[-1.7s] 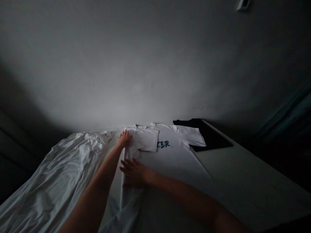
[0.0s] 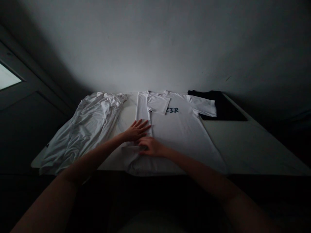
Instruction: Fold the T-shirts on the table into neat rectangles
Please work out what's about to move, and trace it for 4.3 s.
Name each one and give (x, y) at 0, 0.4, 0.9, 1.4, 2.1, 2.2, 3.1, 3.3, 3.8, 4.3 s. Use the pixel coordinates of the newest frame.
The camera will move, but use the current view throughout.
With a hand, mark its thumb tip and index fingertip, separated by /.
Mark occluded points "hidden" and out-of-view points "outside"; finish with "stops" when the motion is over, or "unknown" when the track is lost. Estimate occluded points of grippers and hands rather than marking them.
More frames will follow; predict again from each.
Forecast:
left hand: (146, 135)/(149, 126) (137, 159)/(145, 155) (131, 176)/(135, 177) (128, 178)/(132, 179) (143, 113)/(148, 111) (145, 112)/(148, 110) (146, 154)/(153, 139) (142, 133)/(150, 122) (147, 113)/(147, 107) unknown
right hand: (137, 154)/(136, 148) (141, 164)/(137, 163) (147, 173)/(143, 174) (146, 177)/(146, 179) (137, 123)/(137, 114) (135, 128)/(135, 117) (138, 115)/(137, 109) (135, 139)/(131, 129) (144, 127)/(138, 124) (150, 101)/(153, 96)

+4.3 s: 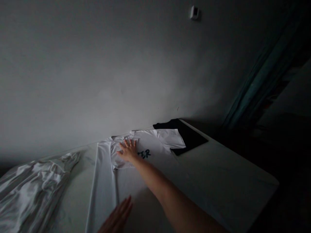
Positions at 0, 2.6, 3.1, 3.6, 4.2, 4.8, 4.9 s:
white T-shirt with blue lettering: (143, 184) (147, 194) (142, 195) (138, 187) (134, 182) stops
right hand: (116, 152)/(120, 144) (170, 155)/(166, 156) (144, 165)/(142, 162) (143, 142)/(141, 140) (140, 137)/(141, 132) (137, 138)/(138, 134) (136, 139)/(137, 135)

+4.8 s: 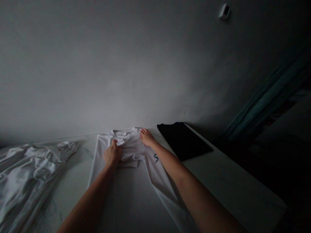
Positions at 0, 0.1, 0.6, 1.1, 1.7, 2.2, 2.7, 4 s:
white T-shirt with blue lettering: (132, 183) (132, 183) (131, 185) (131, 188) (131, 194) (132, 193) (133, 188) (133, 190)
left hand: (118, 147)/(117, 143) (118, 147)/(117, 142) (117, 144)/(115, 147) (122, 142)/(119, 149) (127, 151)/(122, 150) (137, 153)/(140, 151) (138, 163)/(138, 150) (127, 163)/(124, 150)
right hand: (140, 136)/(141, 131) (139, 136)/(140, 132) (138, 137)/(140, 131) (140, 142)/(139, 136) (138, 141)/(140, 135) (139, 142)/(141, 136) (142, 162)/(141, 157) (139, 170)/(132, 163)

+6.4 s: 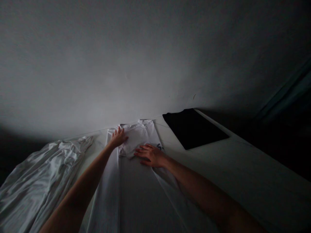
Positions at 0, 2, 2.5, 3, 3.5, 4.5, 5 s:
white T-shirt with blue lettering: (137, 173) (135, 171) (138, 168) (138, 168) (142, 186) (137, 206) (139, 191)
left hand: (128, 136)/(125, 128) (111, 127)/(109, 126) (147, 133)/(147, 126) (147, 131)/(148, 125) (153, 152)/(157, 144) (177, 225)/(182, 222) outside
right hand: (140, 163)/(134, 154) (103, 180)/(100, 166) (150, 126)/(149, 121) (150, 133)/(150, 126) (156, 163)/(154, 150) outside (156, 173)/(153, 159)

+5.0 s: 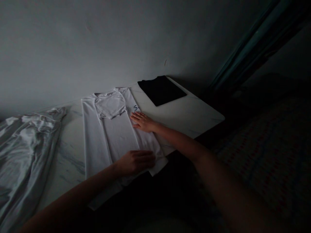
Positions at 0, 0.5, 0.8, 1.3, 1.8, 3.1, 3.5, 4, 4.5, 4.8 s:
white T-shirt with blue lettering: (120, 135) (119, 134) (120, 136) (121, 136) (120, 138) (114, 116) (114, 114) (116, 117) (125, 139) (126, 143)
left hand: (148, 167)/(154, 166) (147, 170)/(154, 171) (148, 171)/(154, 171) (143, 179)/(151, 175) (92, 211)/(105, 196) (86, 98)/(86, 100) (87, 106)/(81, 106) (91, 139)/(90, 135) (82, 129)/(83, 126) (89, 121)/(88, 120)
right hand: (133, 125)/(130, 118) (155, 165)/(149, 151) (162, 168)/(159, 163) (163, 165)/(155, 160) (159, 158)/(148, 161) (125, 89)/(125, 91) (127, 93)/(129, 92) (143, 118)/(141, 117) (142, 113)/(140, 111) (135, 109)/(134, 105)

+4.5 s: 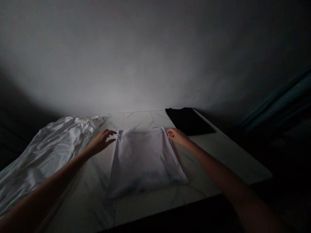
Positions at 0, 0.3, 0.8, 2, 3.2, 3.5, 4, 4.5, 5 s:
white T-shirt with blue lettering: (144, 160) (143, 165) (146, 168) (146, 168) (145, 167) (145, 166) (142, 167) stops
left hand: (116, 140)/(116, 136) (120, 133)/(119, 131) (121, 134)/(123, 132) (123, 137)/(131, 130) (122, 135)/(119, 135) (118, 137)/(118, 135) unknown
right hand: (168, 138)/(167, 136) (161, 132)/(161, 129) (162, 131)/(160, 132) (164, 134)/(164, 137) (162, 130)/(166, 131) (163, 133)/(166, 131) (161, 133)/(169, 131) (161, 130)/(165, 127) (162, 130)/(163, 126)

